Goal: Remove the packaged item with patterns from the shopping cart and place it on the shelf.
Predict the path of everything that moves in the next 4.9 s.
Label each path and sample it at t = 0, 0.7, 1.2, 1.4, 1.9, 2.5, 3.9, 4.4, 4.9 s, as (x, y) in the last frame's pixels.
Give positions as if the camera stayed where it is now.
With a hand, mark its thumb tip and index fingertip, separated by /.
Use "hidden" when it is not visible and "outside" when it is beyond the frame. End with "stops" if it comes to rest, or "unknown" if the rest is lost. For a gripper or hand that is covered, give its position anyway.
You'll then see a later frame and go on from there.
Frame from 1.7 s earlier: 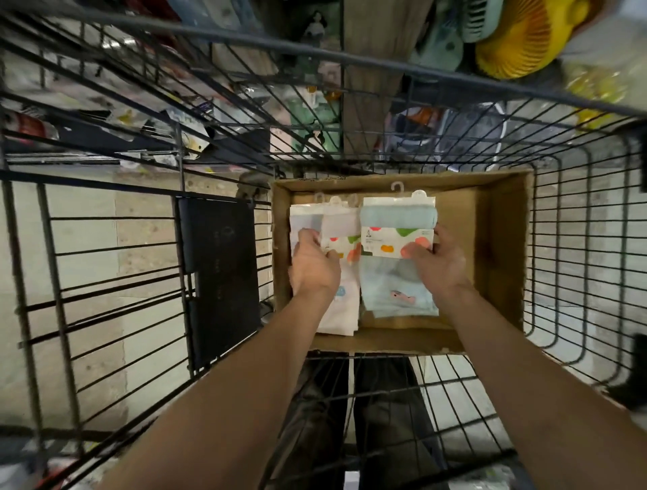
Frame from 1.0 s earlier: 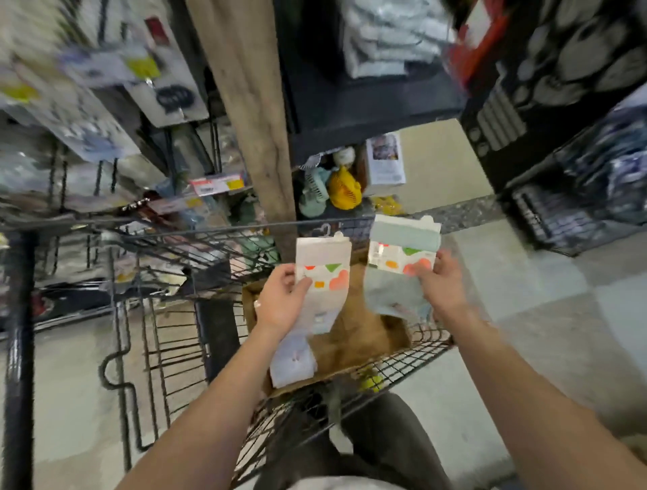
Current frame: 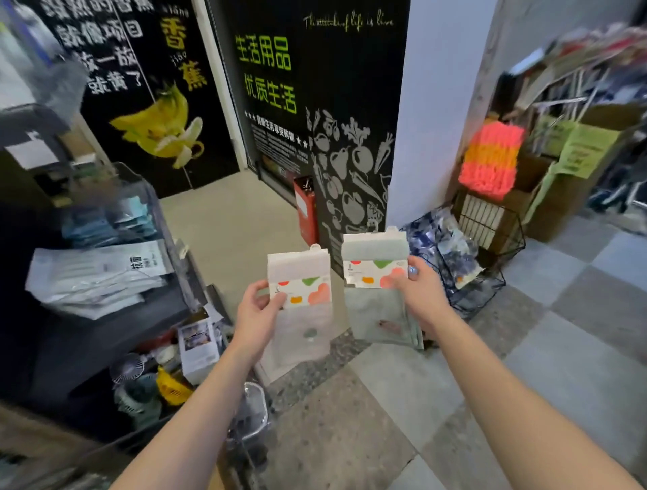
pale pink towel pack with patterned label: (300, 306) (258, 198) (207, 182) (189, 177) (141, 187) (122, 194) (104, 200) (112, 205) (112, 205)
green towel pack with patterned label: (379, 289) (313, 174) (246, 153) (219, 149) (153, 153) (116, 172) hidden hidden hidden
left hand: (283, 294)/(274, 283) (246, 183)/(239, 178) (199, 167)/(193, 165) (180, 160)/(172, 159) (129, 170)/(119, 167) (113, 169)/(102, 174) (86, 180)/(80, 181) (93, 170)/(84, 170) (172, 190)/(163, 197)
right hand: (389, 280)/(391, 262) (314, 166)/(315, 158) (248, 148)/(244, 143) (218, 144)/(213, 137) (150, 146)/(141, 141) (102, 166)/(88, 162) (84, 169)/(82, 173) (96, 169)/(79, 168) (159, 191)/(150, 197)

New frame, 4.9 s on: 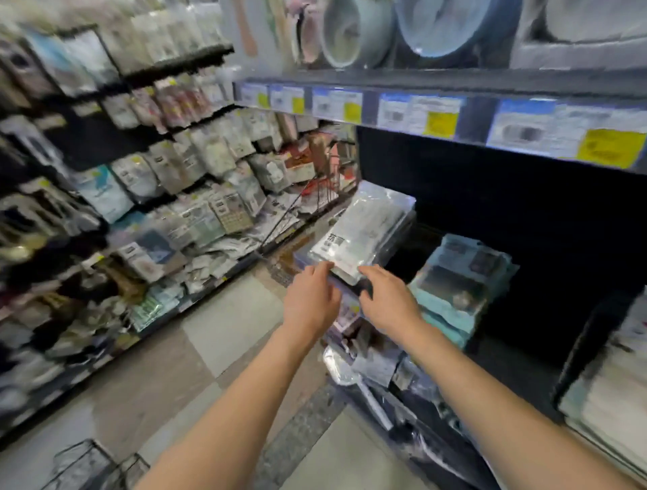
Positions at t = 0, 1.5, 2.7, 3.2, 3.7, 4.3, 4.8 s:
lavender blue towel pack with patterned label: hidden (341, 245) (341, 245) (341, 245) (341, 245) (339, 247) (326, 264)
peach towel pack with patterned label: hidden hidden hidden hidden hidden (356, 237) (339, 244)
left hand: (335, 287)/(330, 267) (150, 242)/(149, 241) (285, 183)/(292, 185) (318, 194)/(325, 196) (332, 212)/(340, 215) (336, 234)/(344, 237) (344, 250)/(356, 247)
right hand: (366, 293)/(360, 270) (182, 235)/(184, 233) (296, 204)/(305, 208) (308, 212)/(313, 218) (328, 229)/(331, 235) (341, 251)/(339, 250) (327, 264)/(327, 268)

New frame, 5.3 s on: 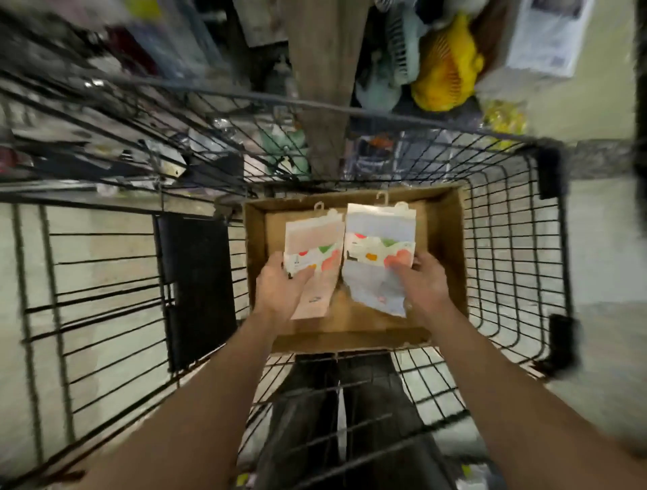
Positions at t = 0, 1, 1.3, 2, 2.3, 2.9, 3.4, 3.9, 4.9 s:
peach towel pack with patterned label: (312, 265) hidden hidden hidden hidden hidden hidden hidden outside

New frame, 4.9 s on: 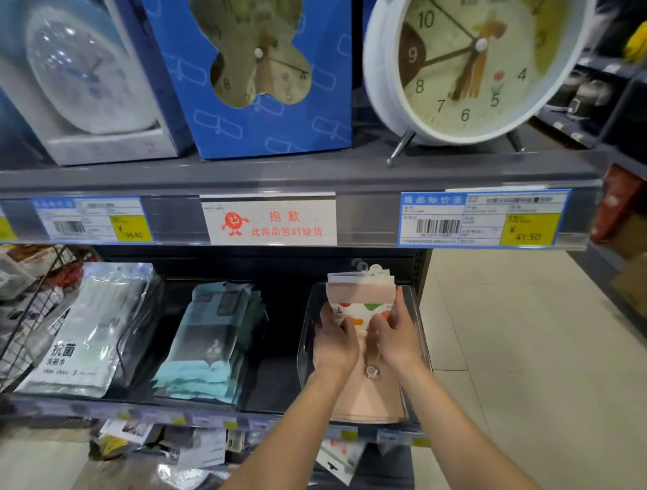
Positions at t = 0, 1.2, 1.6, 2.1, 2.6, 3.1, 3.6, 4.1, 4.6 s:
peach towel pack with patterned label: (366, 349) (366, 330) (366, 333) (370, 324) stops
stack of teal packs: (209, 340) (209, 340) (209, 340) (209, 340) (209, 340) (217, 340) (215, 345) (225, 345) (225, 345)
left hand: (348, 317)/(328, 305) (351, 304)/(341, 285) (353, 311)/(337, 289) (342, 304)/(317, 277) (195, 324)/(192, 307) (193, 324)/(195, 304) (194, 324)/(196, 307) (117, 323)/(125, 304) (70, 324)/(73, 318)
right hand: (376, 316)/(397, 284) (366, 307)/(375, 294) (366, 312)/(379, 301) (357, 315)/(369, 280) (230, 330)/(235, 300) (215, 329)/(243, 313) (213, 332)/(235, 318) (133, 321)/(157, 290) (85, 325)/(123, 298)

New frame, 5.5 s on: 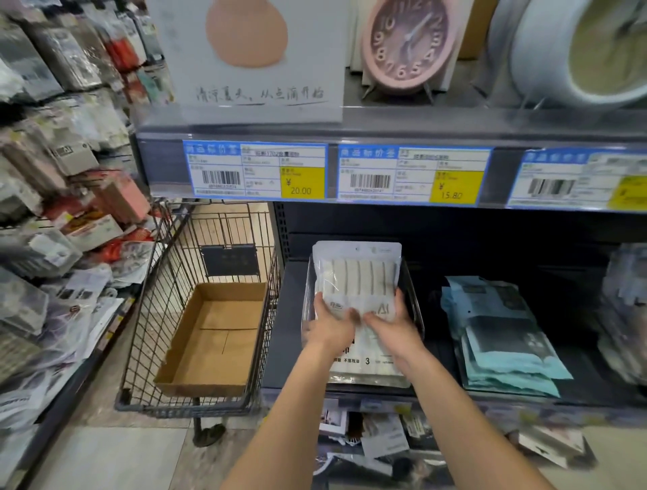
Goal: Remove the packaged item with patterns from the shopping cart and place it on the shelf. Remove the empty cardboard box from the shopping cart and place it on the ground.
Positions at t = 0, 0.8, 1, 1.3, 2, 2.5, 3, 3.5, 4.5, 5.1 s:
stack of white dishcloth packs: (358, 311) (361, 284) (364, 287) (359, 291) (363, 290) (362, 291) (361, 292) (361, 291) (362, 296) hidden
left hand: (356, 307)/(318, 291) (356, 294)/(318, 273) (362, 296)/(324, 272) (352, 293)/(324, 282) (354, 281)/(326, 277) (356, 281)/(324, 273) (345, 287)/(330, 269) (353, 288)/(328, 256) (184, 381)/(177, 351) outside
right hand: (361, 316)/(380, 285) (368, 299)/(389, 282) (365, 301)/(389, 286) (358, 296)/(389, 285) (373, 298)/(388, 288) (366, 290)/(401, 281) (370, 295)/(399, 268) (381, 295)/(413, 270) (222, 372)/(219, 339) (8, 422)/(22, 399)

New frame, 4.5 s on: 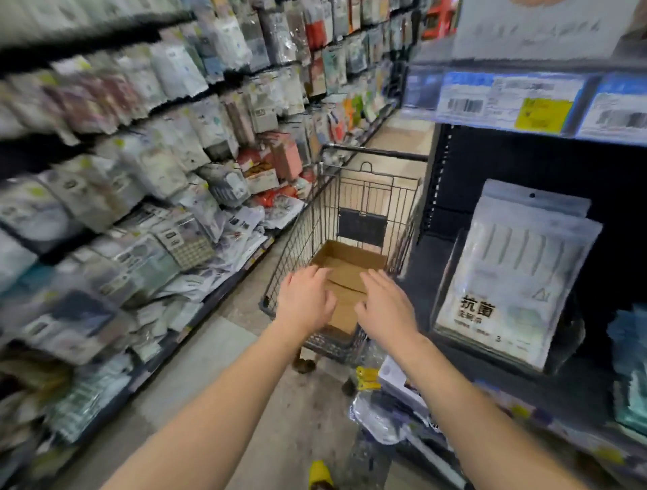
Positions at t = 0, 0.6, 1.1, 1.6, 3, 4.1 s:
left hand: (331, 292)/(329, 270) (184, 286)/(184, 277) (217, 238)/(221, 234) (273, 207)/(281, 207) (350, 260)/(355, 255) (357, 244)/(363, 246)
right hand: (363, 295)/(364, 271) (214, 281)/(221, 271) (248, 245)/(260, 234) (288, 235)/(304, 235) (313, 315)/(317, 325) (309, 310)/(315, 320)

